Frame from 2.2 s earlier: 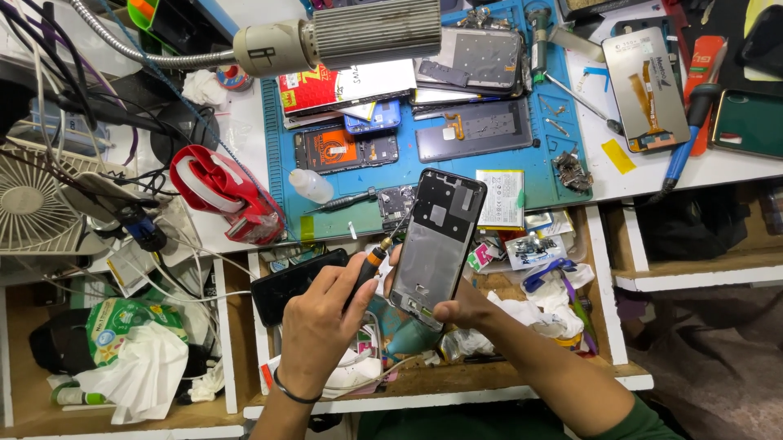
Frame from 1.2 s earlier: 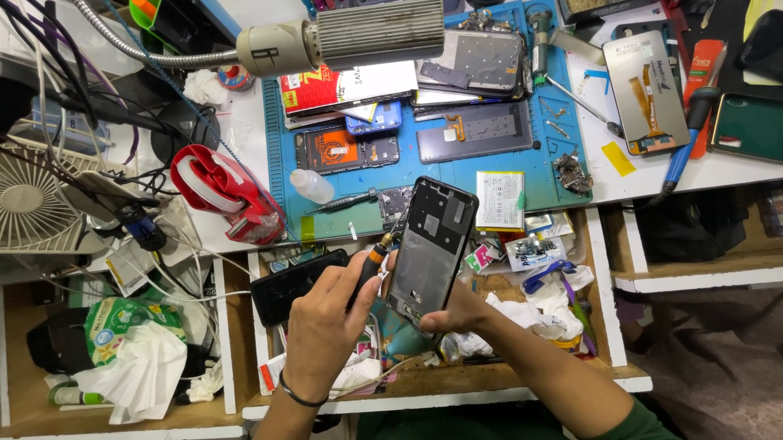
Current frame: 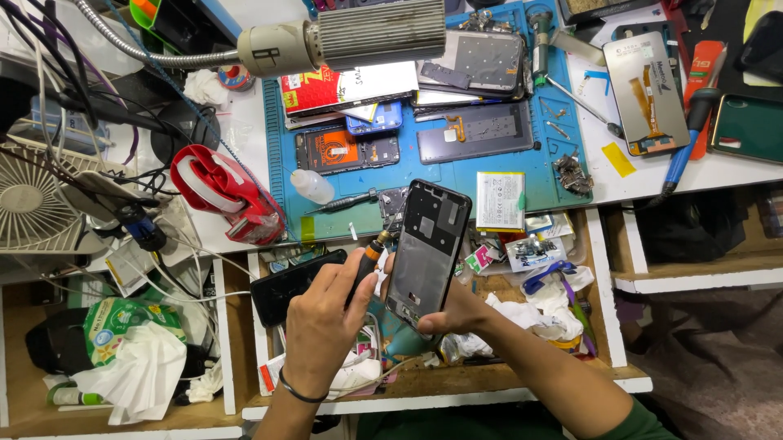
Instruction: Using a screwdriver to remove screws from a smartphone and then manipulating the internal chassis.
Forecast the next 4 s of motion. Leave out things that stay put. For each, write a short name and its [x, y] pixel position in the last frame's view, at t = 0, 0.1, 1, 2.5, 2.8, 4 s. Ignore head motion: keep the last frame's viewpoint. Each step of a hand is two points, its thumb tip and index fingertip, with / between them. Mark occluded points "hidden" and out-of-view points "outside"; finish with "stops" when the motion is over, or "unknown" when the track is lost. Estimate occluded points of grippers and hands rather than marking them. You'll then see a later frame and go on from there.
orange and black screwdriver: [362, 274] [362, 274] [356, 279] [377, 280] [376, 278] [359, 273]
left hand: [372, 280]/[360, 250] [372, 280]/[360, 250] [365, 287]/[356, 257] [386, 287]/[380, 258] [385, 284]/[378, 255] [371, 278]/[359, 249]
right hand: [416, 325]/[383, 272] [416, 326]/[383, 270] [431, 319]/[391, 274] [417, 321]/[390, 260] [415, 324]/[393, 259] [430, 324]/[384, 281]

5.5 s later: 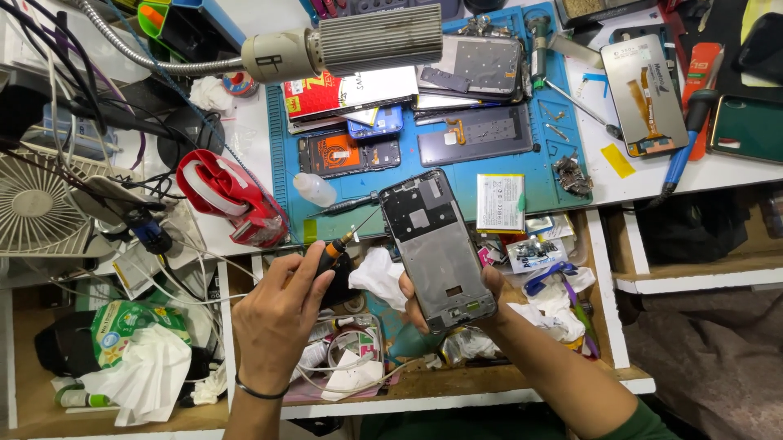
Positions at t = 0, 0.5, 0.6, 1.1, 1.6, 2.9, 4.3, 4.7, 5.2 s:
black and silver smartphone chassis: [437, 252] [426, 254] [425, 256] [419, 261] [432, 257] [427, 264] [428, 265] [426, 268] [438, 233]
orange and black screwdriver: [316, 268] [349, 284] [352, 282] [346, 277] [295, 271] [286, 268] [291, 277] [289, 278] [308, 265]
left hand: [328, 274]/[319, 245] [359, 292]/[349, 263] [361, 290]/[353, 261] [356, 283]/[347, 255] [307, 280]/[299, 252] [297, 276]/[291, 252] [301, 286]/[292, 260] [299, 287]/[292, 261] [316, 272]/[304, 244]
right hand: [490, 272]/[412, 264] [447, 304]/[390, 283] [440, 308]/[390, 282] [437, 317]/[388, 289] [493, 264]/[412, 292] [486, 269]/[404, 286] [489, 261]/[407, 282] [484, 268]/[404, 289] [494, 243]/[415, 276]

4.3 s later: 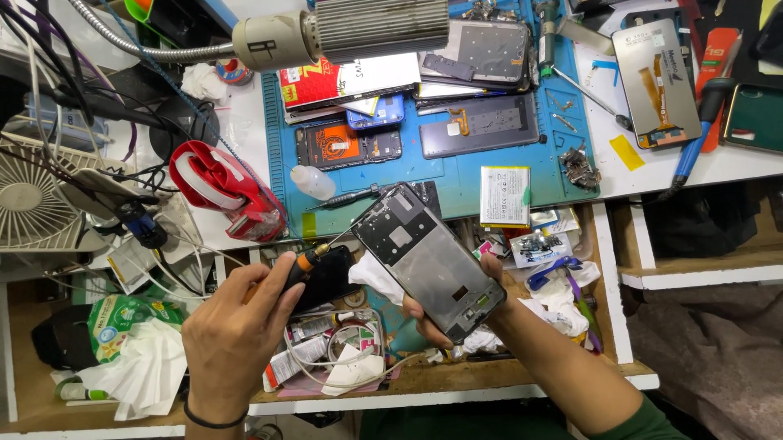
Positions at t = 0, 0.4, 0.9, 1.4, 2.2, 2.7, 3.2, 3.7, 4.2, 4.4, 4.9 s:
black and silver smartphone chassis: [428, 262] [426, 265] [439, 229] [451, 213] [475, 208] [482, 213] [470, 213] [478, 228] [469, 227] [450, 214] [444, 222]
orange and black screwdriver: [286, 275] [284, 276] [304, 262] [331, 262] [349, 270] [355, 275] [348, 259] [348, 256] [345, 240] [333, 223] [304, 226]
left hand: [297, 284]/[288, 258] [295, 284]/[287, 258] [312, 270]/[300, 240] [341, 267]/[332, 241] [359, 275]/[350, 243] [362, 283]/[355, 251] [355, 260]/[351, 235] [355, 256]/[350, 233] [354, 240]/[349, 221] [348, 230]/[337, 205] [321, 237]/[311, 204]
right hand: [492, 258]/[407, 279] [486, 265]/[403, 286] [497, 240]/[415, 273] [501, 244]/[415, 254] [525, 233]/[439, 241] [532, 243]/[442, 243] [524, 229]/[440, 241] [537, 243]/[445, 246] [528, 237]/[439, 252] [506, 223]/[427, 252] [502, 222]/[427, 245]

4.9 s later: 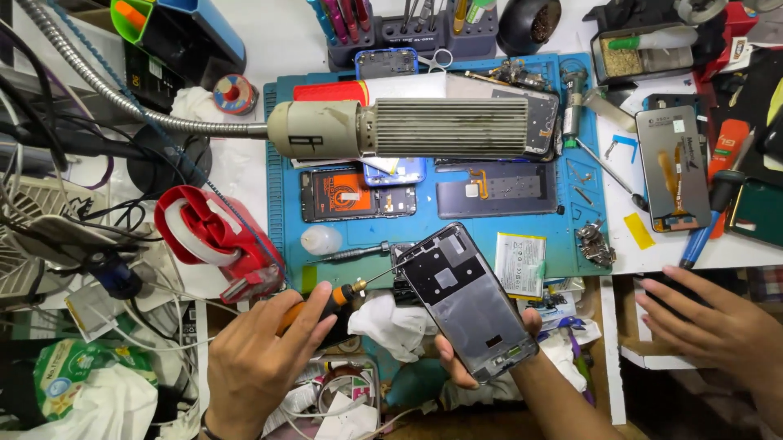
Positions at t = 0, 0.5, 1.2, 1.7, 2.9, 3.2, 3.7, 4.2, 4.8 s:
black and silver smartphone chassis: [466, 302] [467, 309] [460, 302] [466, 304] [465, 304] [467, 299] [469, 298] [460, 301] [449, 306]
orange and black screwdriver: [314, 308] [299, 313] [299, 303] [303, 307] [299, 302] [296, 314] [298, 323] [372, 349] [379, 340]
left hand: [332, 317]/[325, 286] [317, 326]/[311, 292] [316, 310]/[310, 281] [321, 316]/[315, 287] [319, 311]/[308, 282] [312, 319]/[304, 291] [314, 325]/[298, 294] [381, 348]/[383, 317] [385, 338]/[387, 309]
right hand: [532, 312]/[446, 325] [529, 314]/[443, 334] [495, 276]/[441, 290] [539, 308]/[450, 329] [534, 312]/[443, 329] [535, 304]/[444, 317] [531, 320]/[446, 323] [498, 354]/[424, 326] [473, 373]/[416, 332]

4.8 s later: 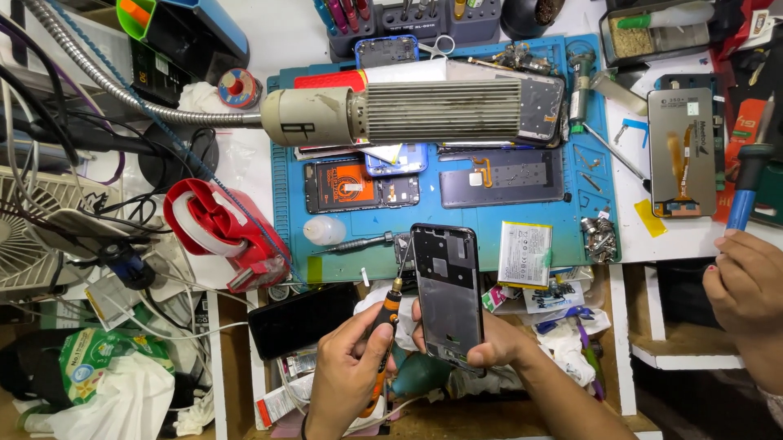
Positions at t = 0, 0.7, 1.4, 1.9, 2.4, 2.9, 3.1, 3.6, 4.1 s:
black and silver smartphone chassis: [448, 296] [459, 295] [454, 297] [455, 295] [450, 296] [457, 294] [451, 309] [448, 319] [449, 320]
orange and black screwdriver: [382, 330] [333, 315] [338, 289] [341, 291] [330, 307] [319, 336] [303, 324] [285, 294] [276, 285]
left hand: [387, 327]/[391, 301] [342, 320]/[335, 289] [349, 295]/[343, 270] [356, 298]/[348, 268] [344, 311]/[326, 280] [334, 346]/[327, 315] [321, 333]/[321, 306] [308, 293]/[325, 272] [303, 287]/[318, 266]
right hand: [469, 358]/[417, 322] [524, 290]/[433, 307] [515, 299]/[429, 314] [514, 304]/[427, 317] [510, 294]/[424, 314] [519, 284]/[440, 311] [509, 294]/[431, 327] [500, 298]/[422, 337] [502, 297]/[427, 332]

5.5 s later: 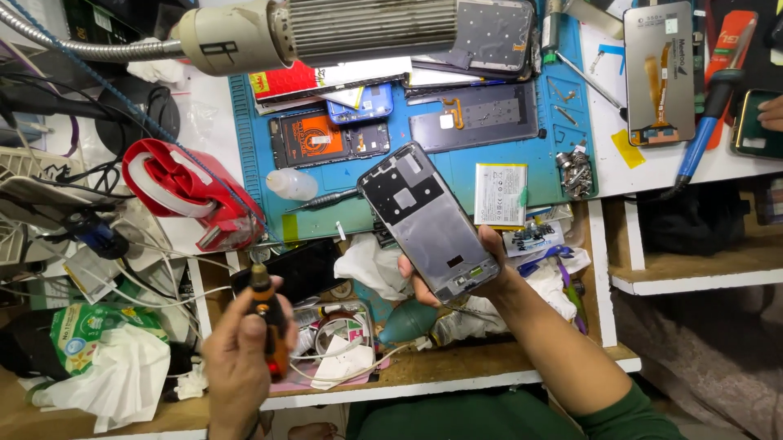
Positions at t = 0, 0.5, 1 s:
black and silver smartphone chassis: [428, 222] [477, 210] [486, 216]
orange and black screwdriver: [269, 320] [356, 357] [392, 357]
left hand: [253, 321]/[277, 282] [367, 366]/[365, 321] [423, 361]/[381, 285]
right hand: [488, 229]/[403, 244] [508, 252]/[426, 228] [486, 282]/[423, 230]

